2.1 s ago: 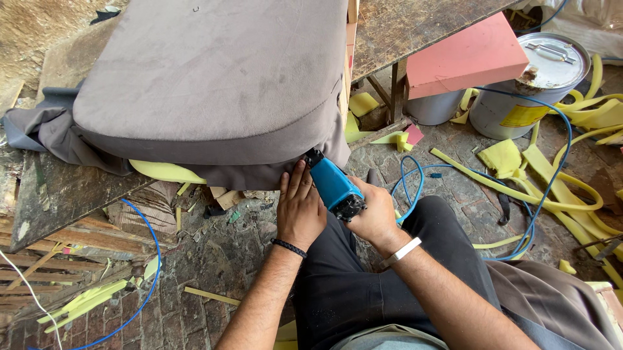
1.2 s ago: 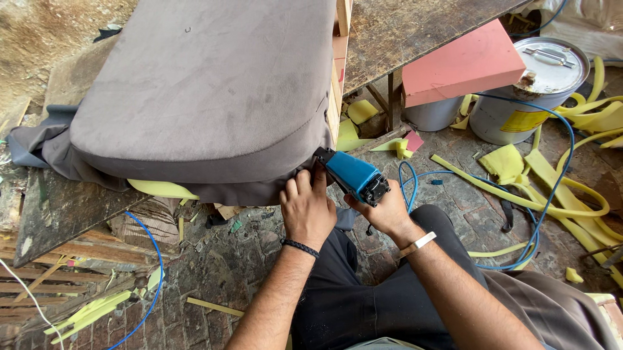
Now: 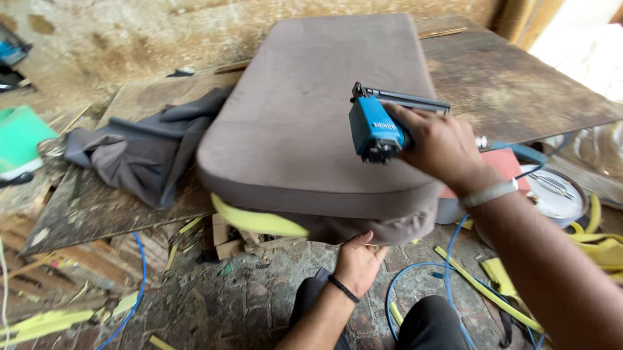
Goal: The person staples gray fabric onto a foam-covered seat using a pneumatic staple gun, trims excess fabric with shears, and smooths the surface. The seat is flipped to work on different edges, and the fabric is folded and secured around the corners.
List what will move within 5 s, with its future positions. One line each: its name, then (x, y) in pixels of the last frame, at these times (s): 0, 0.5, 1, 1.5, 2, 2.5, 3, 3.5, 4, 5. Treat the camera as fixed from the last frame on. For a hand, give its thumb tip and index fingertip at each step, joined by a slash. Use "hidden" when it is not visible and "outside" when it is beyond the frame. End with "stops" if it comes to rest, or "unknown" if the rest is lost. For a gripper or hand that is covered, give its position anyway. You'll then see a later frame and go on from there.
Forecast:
blue pneumatic staple gun: (389, 124) (313, 110) (303, 114) (308, 120) (231, 137) stops
gray upholstered seat: (326, 122) (324, 124) (324, 124) (324, 124) (324, 124) (324, 124) (324, 124) (323, 134) (274, 152) (266, 165)
large metal shears: hidden (202, 134) (208, 129) (238, 181) (286, 266) (423, 260) (491, 263) (467, 150) (335, 197) (409, 220)
left hand: (370, 235)/(369, 215) (225, 206)/(236, 213) (210, 139)/(199, 132) (195, 181)/(201, 179) (313, 282)/(309, 283) (463, 269)/(453, 264) (438, 270)/(449, 260) (361, 226)/(372, 217) (259, 264)/(275, 246) (332, 250)/(336, 260)
right hand: (395, 151)/(387, 103) (294, 138)/(305, 100) (287, 141)/(297, 104) (286, 143)/(295, 109) (333, 301)/(323, 286) (470, 316)/(474, 292) (470, 302)/(481, 302) (427, 174)/(431, 180) (320, 247)/(335, 229) (451, 242)/(446, 227)

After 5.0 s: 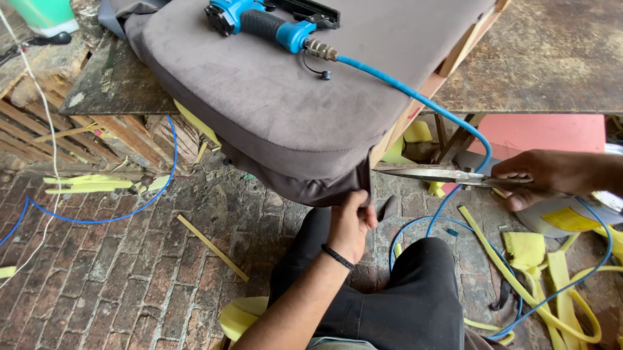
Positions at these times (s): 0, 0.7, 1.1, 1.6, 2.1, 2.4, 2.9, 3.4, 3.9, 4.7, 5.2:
large metal shears: (458, 177) (415, 162) (424, 165) (431, 165) (434, 175) (433, 177) (409, 185) (388, 188) (382, 204) (355, 200) (323, 200)
gray fabric strip: (326, 191) (331, 192) (331, 193) (328, 194) (327, 196) (324, 195) (319, 196) (309, 192) (303, 192) (285, 188) (281, 190)
left hand: (358, 189)/(359, 200) (366, 190)/(371, 205) (366, 192)/(370, 205) (366, 195)/(373, 208) (364, 200)/(369, 211) (362, 200)/(365, 214) (362, 206)/(366, 220) (361, 211)/(364, 221) (354, 224)/(359, 228) (297, 200)/(303, 208) (291, 204)/(297, 212)
right hand: (501, 214)/(499, 195) (458, 175)/(461, 157) (464, 184)/(472, 166) (476, 182)/(491, 167) (476, 196)/(494, 178) (481, 201)/(487, 193) (436, 213)/(439, 198) (409, 214)/(433, 211) (408, 230)/(435, 236) (384, 212)/(393, 229) (329, 224)/(356, 239)

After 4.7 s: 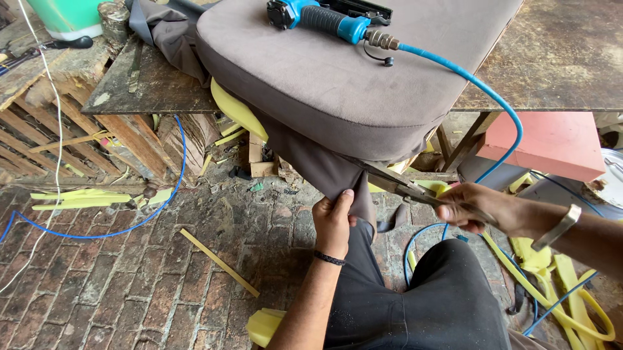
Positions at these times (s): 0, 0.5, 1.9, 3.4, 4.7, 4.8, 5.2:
large metal shears: (407, 191) (377, 190) (288, 157) (300, 192) (316, 219) (324, 230) (350, 234)
gray fabric strip: (336, 180) (336, 183) (309, 206) (244, 214) (278, 248) stops
left hand: (349, 192)/(354, 200) (341, 197)/(347, 206) (304, 229)/(304, 240) (230, 234)/(239, 227) (271, 224)/(280, 219) (302, 215)/(314, 209) (362, 223)/(353, 222)
right hand: (442, 200)/(448, 218) (390, 211)/(413, 228) (293, 169)/(321, 184) (307, 213)/(332, 231) (325, 250)/(341, 264) (331, 263)/(347, 275) (350, 282)/(361, 286)

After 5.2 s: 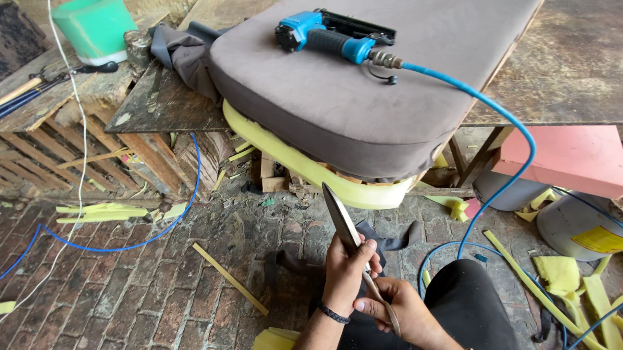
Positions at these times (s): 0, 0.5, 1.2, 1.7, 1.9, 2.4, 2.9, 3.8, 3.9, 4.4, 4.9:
blue pneumatic staple gun: (331, 38) (331, 38) (330, 14) (323, 26) (321, 23) (334, 11) (591, 12) outside stops
gray upholstered seat: (370, 76) (370, 76) (370, 76) (370, 76) (370, 76) (370, 76) (375, 64) (394, 38) (400, 38) (392, 42) (407, 22)
large metal shears: (358, 253) (374, 233) (258, 27) (195, 85) (199, 91) (199, 51) hidden hidden hidden hidden hidden
left hand: (371, 242)/(362, 240) (392, 225)/(381, 227) (270, 24)/(259, 27) (199, 86)/(199, 82) (204, 94)/(203, 91) (236, 41)/(236, 48) (347, 50)/(320, 30) (441, 61)/(414, 48) (384, 86)/(353, 78) (299, 195)/(295, 200) (197, 90)/(205, 117)
right hand: (359, 304)/(371, 309) (379, 297)/(380, 284) (330, 43)/(328, 6) (317, 52)/(315, 24) (315, 54)/(313, 24) (335, 57)/(329, 28) (580, 47)/(581, 23) outside outside outside outside/(563, 16)

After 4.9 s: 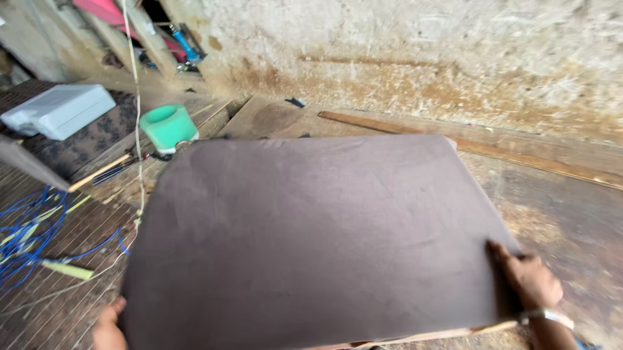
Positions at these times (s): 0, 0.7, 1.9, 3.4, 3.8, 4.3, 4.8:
blue pneumatic staple gun: (584, 345) (584, 345) (584, 345) outside outside outside outside
gray upholstered seat: (321, 243) (381, 210) (374, 232) stops
left hand: (119, 298)/(134, 300) (274, 66)/(276, 56) outside outside outside (427, 328)/(445, 301) outside/(273, 330)
right hand: (490, 242)/(523, 259) outside outside outside outside outside outside

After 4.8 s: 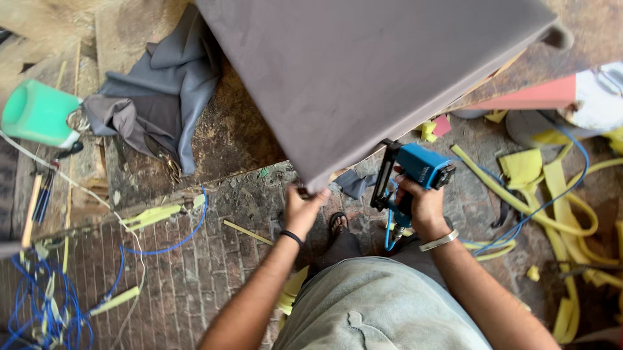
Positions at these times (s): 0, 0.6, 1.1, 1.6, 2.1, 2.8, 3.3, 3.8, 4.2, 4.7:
blue pneumatic staple gun: (413, 177) (347, 222) (343, 225) (403, 163) (476, 108) (489, 130) (470, 143) (441, 158) (415, 173) (383, 192)
left hand: (324, 185)/(300, 180) (320, 189)/(310, 188) (307, 190)/(301, 188) (371, 133)/(376, 95) (447, 85)/(462, 45) (449, 91)/(486, 54) (412, 122)/(437, 78) (390, 141)/(410, 97) (378, 147)/(393, 107) (355, 160)/(367, 125)
right hand: (398, 178)/(399, 169) (340, 224)/(344, 217) (337, 222)/(339, 216) (386, 152)/(393, 151) (456, 96)/(459, 99) (462, 130)/(463, 123) (445, 144)/(442, 137) (424, 157)/(421, 151) (403, 169)/(400, 164) (371, 191)/(371, 186)

